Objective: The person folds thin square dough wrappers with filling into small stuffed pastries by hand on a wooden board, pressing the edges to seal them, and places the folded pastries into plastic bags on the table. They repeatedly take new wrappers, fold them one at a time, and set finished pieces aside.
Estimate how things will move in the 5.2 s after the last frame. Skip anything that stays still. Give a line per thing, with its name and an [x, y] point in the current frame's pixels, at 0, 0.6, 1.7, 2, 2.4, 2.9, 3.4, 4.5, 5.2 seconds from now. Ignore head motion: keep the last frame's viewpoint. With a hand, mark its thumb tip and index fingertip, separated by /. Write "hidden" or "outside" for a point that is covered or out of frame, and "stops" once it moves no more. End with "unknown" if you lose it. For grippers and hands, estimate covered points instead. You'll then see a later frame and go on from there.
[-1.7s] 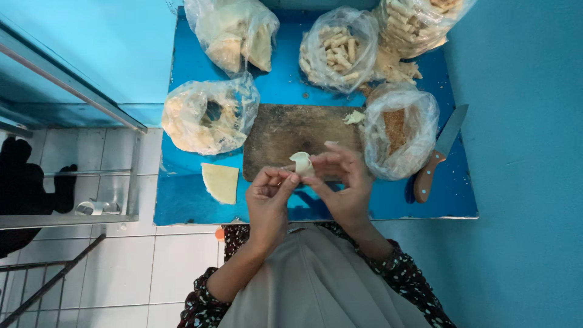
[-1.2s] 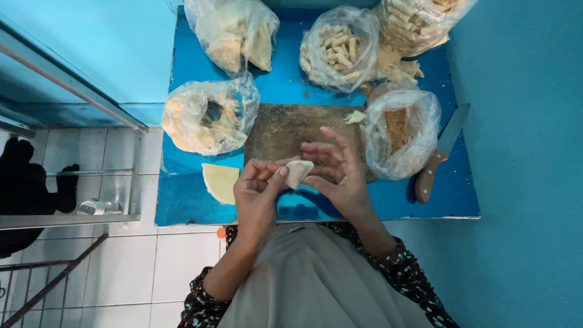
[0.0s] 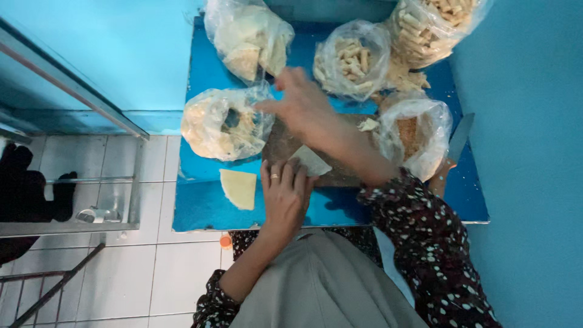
left hand: [314, 178]/[303, 167] [307, 182]/[301, 169] [306, 174]/[300, 169] [307, 174]/[301, 168] [290, 175]/[291, 165] [285, 172]/[276, 168] [283, 171]/[276, 169] [288, 171]/[284, 167] [287, 168]/[284, 161]
right hand: [285, 113]/[259, 106] [234, 116]/[238, 114] [348, 150]/[339, 133] [412, 130]/[417, 116] [410, 132]/[422, 117] [299, 169]/[307, 154] [318, 174]/[313, 157] [324, 168]/[329, 146] [318, 168]/[328, 145]

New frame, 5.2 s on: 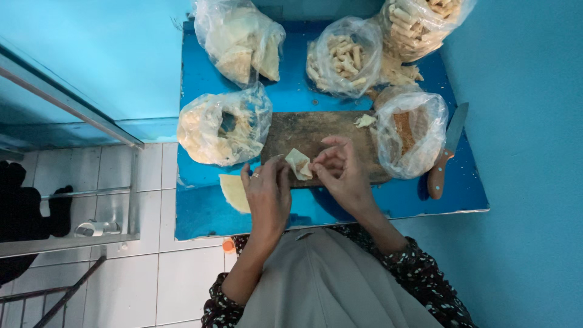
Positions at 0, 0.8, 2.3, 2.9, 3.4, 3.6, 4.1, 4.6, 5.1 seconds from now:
thin dough wrapper with brown filling: [299, 165] [296, 163] [295, 155] [295, 154] [295, 157] [295, 158] [296, 156] stops
left hand: [285, 169]/[281, 162] [285, 185]/[288, 174] [289, 157]/[285, 149] [288, 169]/[289, 161] [292, 172]/[294, 166] [294, 168]/[292, 164] [292, 164]/[292, 157] [289, 163]/[291, 153] [286, 135]/[281, 119]
right hand: [315, 167]/[324, 143] [308, 175]/[311, 152] [301, 161]/[305, 141] [305, 165]/[309, 144] [306, 167]/[310, 146] [306, 164]/[310, 145] [304, 160]/[306, 151] [304, 156]/[305, 141] [304, 134]/[309, 112]

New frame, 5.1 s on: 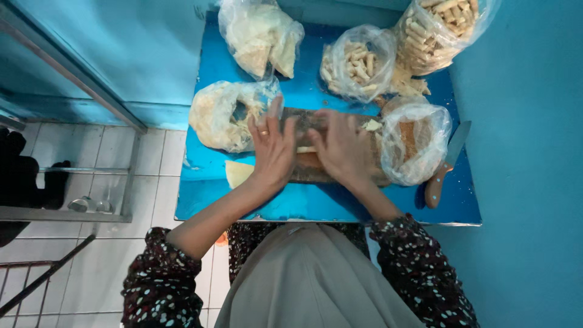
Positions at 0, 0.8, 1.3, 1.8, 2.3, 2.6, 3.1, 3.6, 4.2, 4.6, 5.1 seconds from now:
thin dough wrapper with brown filling: [306, 149] [308, 160] [304, 160] [271, 162] [227, 168] [223, 165] [236, 163] [278, 148] hidden hidden hidden
stack of wedge-shaped dough wrappers: [239, 173] [239, 173] [239, 173] [239, 173] [239, 173] [239, 173] [239, 173] [239, 173] [239, 173] [239, 173] [286, 170]
left hand: [294, 133]/[292, 116] [299, 161]/[302, 144] [296, 160]/[295, 157] [263, 164]/[264, 160] [213, 170]/[214, 169] [211, 170]/[211, 170] [227, 167]/[225, 163] [263, 147]/[264, 145] [383, 36]/outside [228, 175]/[211, 165] [277, 167]/[261, 143]
right hand: [313, 133]/[320, 113] [316, 155]/[309, 131] [303, 167]/[309, 122] [295, 160]/[294, 117] [249, 119]/[247, 115] [267, 122]/[238, 129] [261, 173]/[238, 171] [334, 166]/[332, 148] [369, 181]/[381, 160] [358, 181]/[372, 159] [357, 176]/[372, 139]

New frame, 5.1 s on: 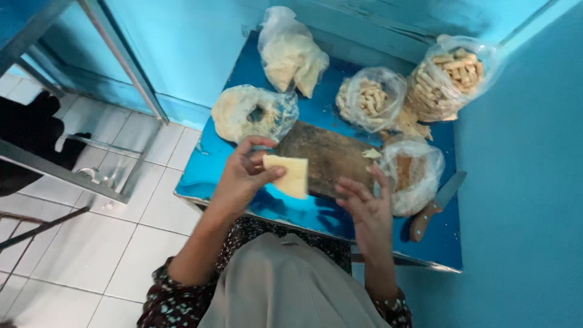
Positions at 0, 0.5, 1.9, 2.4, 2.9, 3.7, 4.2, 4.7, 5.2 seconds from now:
stack of wedge-shaped dough wrappers: [288, 175] [324, 162] [259, 172] [275, 176] [297, 179] [271, 180] [276, 183] [274, 186] [278, 188]
thin wedge-shaped dough wrapper: hidden hidden [367, 155] [321, 149] stops
thin wedge-shaped dough wrapper: hidden hidden hidden hidden [324, 171] [313, 154] [312, 159] [317, 166] [315, 165]
left hand: [280, 172]/[272, 148] [306, 176]/[319, 168] [250, 173]/[256, 170] [273, 180]/[278, 176] [296, 185]/[300, 182] [266, 182]/[270, 179] [273, 185]/[276, 180] stops
right hand: [352, 198]/[373, 168] [323, 186]/[353, 158] [384, 160]/[414, 146] [338, 160]/[365, 132] [339, 177]/[351, 159] [328, 175]/[327, 154] [323, 178]/[332, 152] [333, 166]/[346, 137] [328, 165]/[342, 137]

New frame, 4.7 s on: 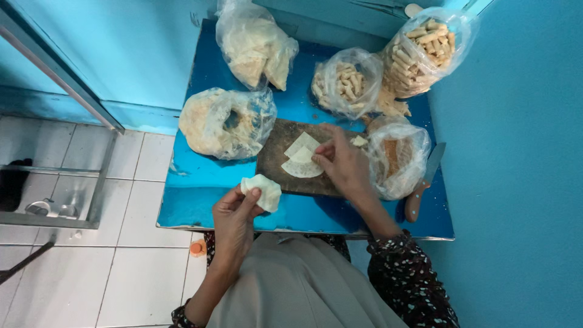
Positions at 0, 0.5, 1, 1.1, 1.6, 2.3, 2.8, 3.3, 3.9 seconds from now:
stack of wedge-shaped dough wrappers: [261, 192] [265, 194] [272, 188] [270, 190] [224, 184] stops
left hand: [255, 190]/[257, 183] [259, 191]/[261, 185] [259, 187]/[266, 181] [262, 185]/[266, 179] [276, 181]/[273, 160] [308, 197]/[309, 176] [300, 182]/[299, 169] [264, 153]/[257, 154] [282, 169]/[276, 162]
right hand: [315, 156]/[324, 124] [310, 156]/[320, 125] [318, 147]/[333, 119] [329, 147]/[341, 120] [333, 124]/[324, 109] [235, 127]/[235, 128] [367, 168]/[385, 143] [341, 185]/[345, 170] [343, 177]/[342, 165]

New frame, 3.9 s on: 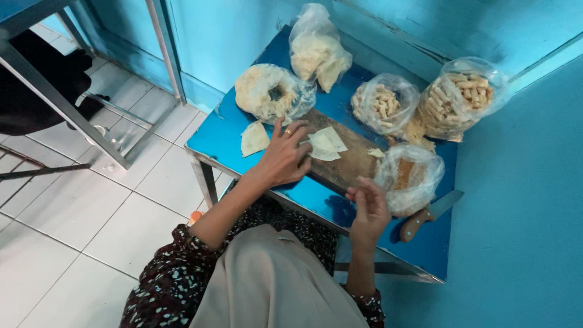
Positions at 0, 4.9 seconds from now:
thin wedge-shaped dough wrapper: [321, 150] outside
left hand: [308, 162]/[304, 153] outside

